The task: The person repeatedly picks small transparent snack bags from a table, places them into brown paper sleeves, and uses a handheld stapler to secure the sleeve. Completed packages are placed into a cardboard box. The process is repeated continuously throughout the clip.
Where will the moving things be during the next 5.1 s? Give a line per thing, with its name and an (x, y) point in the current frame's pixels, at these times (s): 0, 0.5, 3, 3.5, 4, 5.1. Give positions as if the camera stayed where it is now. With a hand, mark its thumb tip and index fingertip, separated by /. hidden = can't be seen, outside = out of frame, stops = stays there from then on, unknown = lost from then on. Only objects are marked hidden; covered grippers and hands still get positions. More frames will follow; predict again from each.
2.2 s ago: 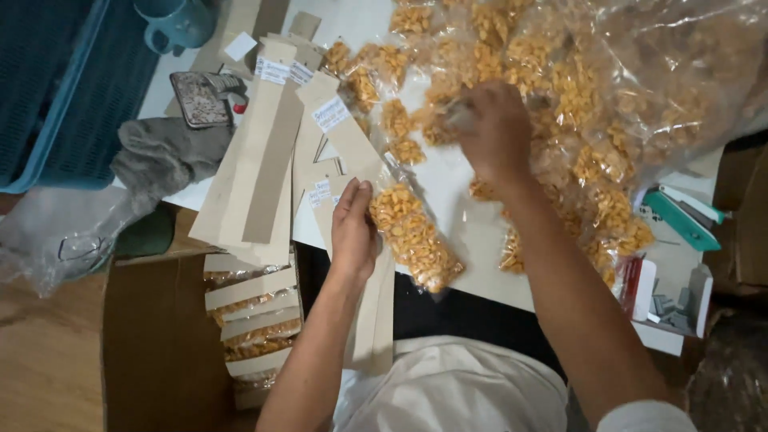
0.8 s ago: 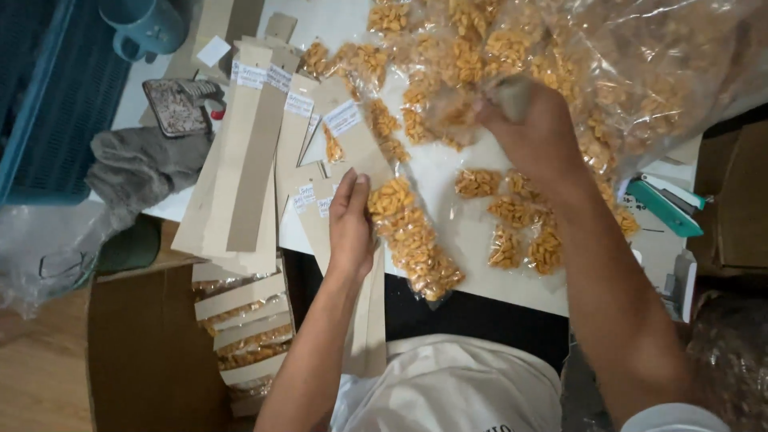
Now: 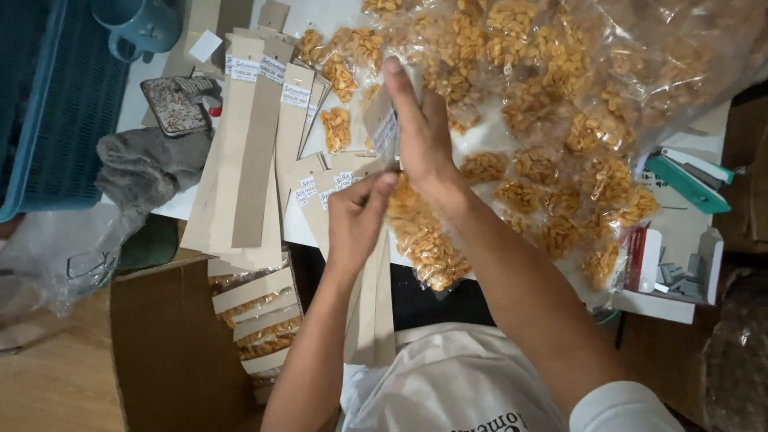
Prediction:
small beige stapler: (408, 86) (457, 123) outside outside (482, 49) (459, 142)
labeled cardboard strip with snack bags: (398, 180) (377, 176) hidden hidden hidden hidden
labeled cardboard strip: hidden hidden (355, 251) (355, 251) (343, 253) (381, 31)
small clear snack bag: (406, 198) (379, 175) hidden hidden hidden hidden
left hand: (390, 171)/(400, 191) (349, 159)/(358, 150) unknown
right hand: (397, 120)/(421, 116) (453, 143)/(452, 135) outside outside (471, 62)/(468, 33) (425, 163)/(438, 127)

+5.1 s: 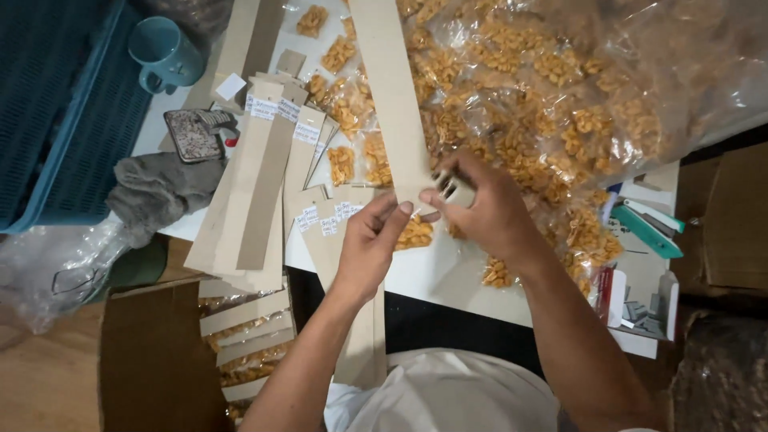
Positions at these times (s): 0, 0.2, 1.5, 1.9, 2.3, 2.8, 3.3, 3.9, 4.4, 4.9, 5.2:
small beige stapler: (454, 187) (465, 173) (445, 195) (424, 157) (438, 133) (428, 170) (426, 137) (440, 179) (398, 142) (389, 139) (413, 130)
labeled cardboard strip: (390, 90) (386, 99) (350, 122) (365, 113) (380, 105) (377, 114) (394, 124) (350, 133) (324, 126) (315, 132) (320, 141)
small clear snack bag: (412, 230) (415, 225) (387, 223) hidden hidden hidden hidden hidden hidden hidden hidden
small clear snack bag: hidden hidden (438, 215) (397, 216) (407, 218) hidden hidden hidden hidden hidden hidden
small clear snack bag: hidden hidden hidden hidden hidden (404, 214) (405, 223) (389, 227) hidden hidden hidden
small clear snack bag: hidden hidden hidden hidden hidden hidden hidden (439, 200) (383, 215) (374, 220) (372, 219)
left hand: (410, 198)/(425, 194) (411, 192)/(422, 180) (368, 204)/(376, 195) (381, 194)/(394, 209) (389, 202)/(399, 209) (378, 177)/(381, 183) (398, 211)/(411, 207) (374, 198)/(369, 194) (364, 199)/(383, 211) (348, 206)/(362, 218) (340, 197)/(347, 191)
right hand: (424, 203)/(436, 174) (427, 181)/(442, 153) (429, 228)/(422, 195) (398, 158)/(407, 165) (430, 113)/(430, 131) (400, 185)/(416, 175) (416, 126)/(397, 152) (428, 224)/(416, 183) (383, 123)/(371, 148) (400, 146)/(405, 117) (395, 145)/(411, 120)

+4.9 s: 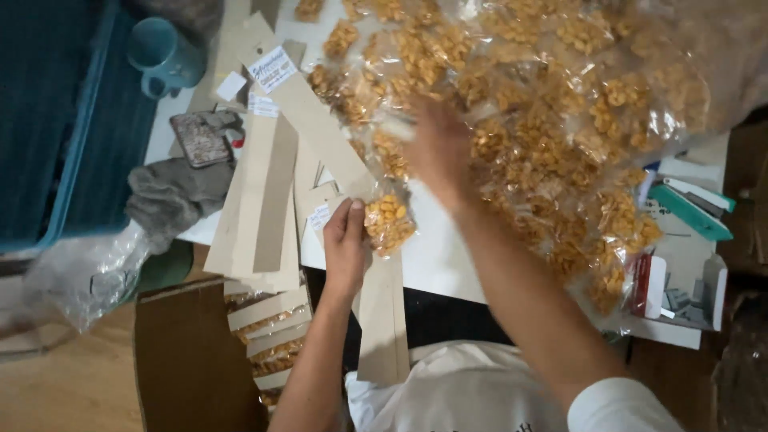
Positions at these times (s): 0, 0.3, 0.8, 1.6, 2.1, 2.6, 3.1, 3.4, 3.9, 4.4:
small beige stapler: (397, 127) (422, 115) (404, 165) (413, 138) (409, 154) (414, 130) (426, 159) (412, 139) (438, 126) (434, 152)
labeled cardboard strip: (318, 126) (323, 135) (358, 135) (329, 151) (366, 142) (385, 155) (379, 148) (379, 153) (378, 160) (393, 157)
small clear snack bag: hidden hidden hidden hidden hidden hidden (402, 181) (405, 205) (410, 209) hidden
left hand: (358, 204)/(374, 215) (350, 193)/(357, 186) (343, 182)/(367, 182) (364, 197)/(366, 193) (379, 183)/(396, 193) (388, 198)/(399, 230) (369, 177)/(384, 170) (382, 187)/(391, 211) (383, 193)/(387, 224) (382, 169)/(394, 165)
right hand: (409, 133)/(412, 101) (404, 133)/(419, 104) (386, 178)/(396, 167) (427, 146)/(425, 127) (390, 178)/(405, 163) (382, 125)/(376, 139) (415, 174)/(414, 163) (385, 142)/(393, 151) (450, 134)/(427, 109) (418, 180)/(434, 160)

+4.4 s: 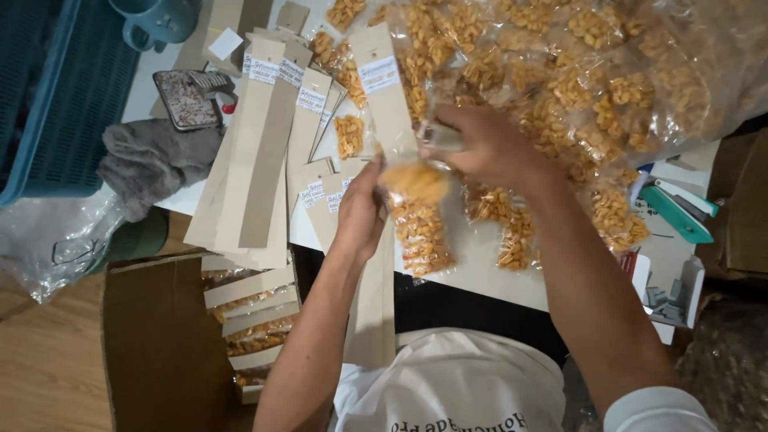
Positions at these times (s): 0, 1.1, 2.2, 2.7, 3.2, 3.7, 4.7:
small beige stapler: (440, 137) (532, 71) (459, 95) (495, 104) (473, 75) (487, 156) (502, 132)
labeled cardboard strip: (397, 138) (402, 157) (440, 168) (418, 169) (428, 182) (404, 219) hidden
small clear snack bag: hidden hidden hidden (484, 156) (429, 176) (411, 247) hidden
left hand: (386, 149)/(397, 147) (393, 166)/(406, 179) (428, 177)/(433, 163) (396, 151)/(392, 138) (407, 156)/(421, 178) (373, 227)/(401, 222) (316, 309)/(313, 293)
right hand: (421, 164)/(438, 146) (555, 60)/(550, 46) (467, 61)/(434, 101) (460, 119)/(458, 110) (447, 70)/(435, 99) (459, 147)/(477, 117) (488, 151)/(493, 161)

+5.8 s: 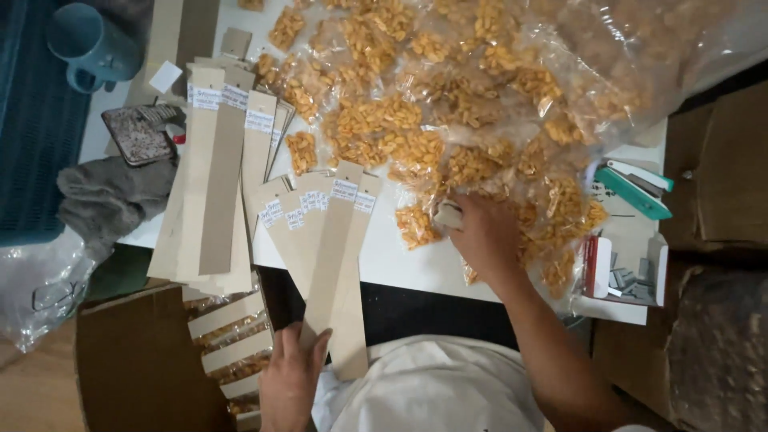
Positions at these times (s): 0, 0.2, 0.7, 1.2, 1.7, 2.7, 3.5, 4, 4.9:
small beige stapler: (449, 215) (469, 209) (402, 250) (430, 193) (384, 152) (387, 189) (401, 221) (387, 180) (402, 189)
labeled cardboard strip: (332, 252) (326, 260) (348, 135) (333, 138) (349, 138) (321, 133) (254, 144) (331, 127) (344, 143)
small clear snack bag: (416, 224) (429, 205) (367, 278) (379, 249) (369, 234) hidden hidden hidden hidden
small clear snack bag: hidden hidden hidden hidden hidden (362, 232) (332, 237) hidden hidden
left hand: (332, 344)/(303, 336) (309, 341)/(295, 350) (347, 232)/(376, 226) (358, 224)/(372, 193) (348, 236)/(323, 192) (341, 213)/(362, 213) (306, 223)/(308, 211) (347, 207)/(365, 203) (357, 205)/(359, 198)
right hand: (452, 228)/(455, 212) (451, 208)/(460, 198) (393, 239)/(391, 230) (390, 208)/(394, 188) (378, 138)/(347, 165) (364, 194)/(378, 200) (404, 201)/(405, 199) (361, 190)/(374, 180) (412, 172)/(418, 169)

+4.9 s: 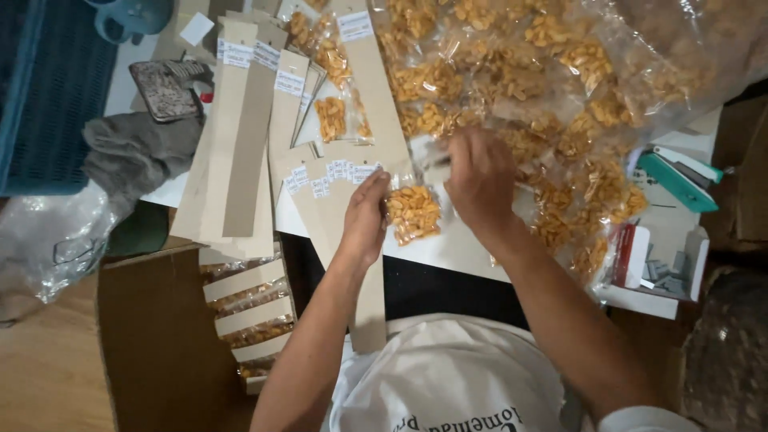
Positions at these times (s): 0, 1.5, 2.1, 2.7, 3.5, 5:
small beige stapler: (434, 161) (497, 127) (455, 139) (457, 106) (452, 98) (453, 105)
labeled cardboard strip: (378, 108) (391, 98) (419, 93) (413, 89) (402, 97) (391, 112)
left hand: (388, 174)/(388, 168) (407, 178)/(412, 169) (411, 155)/(427, 159) (411, 168)/(422, 186) (410, 158)/(428, 168) (391, 149)/(400, 177)
right hand: (446, 143)/(453, 140) (493, 117)/(500, 104) (433, 151)/(441, 138) (454, 113)/(455, 107) (421, 108)/(436, 111) (416, 109)/(426, 109)

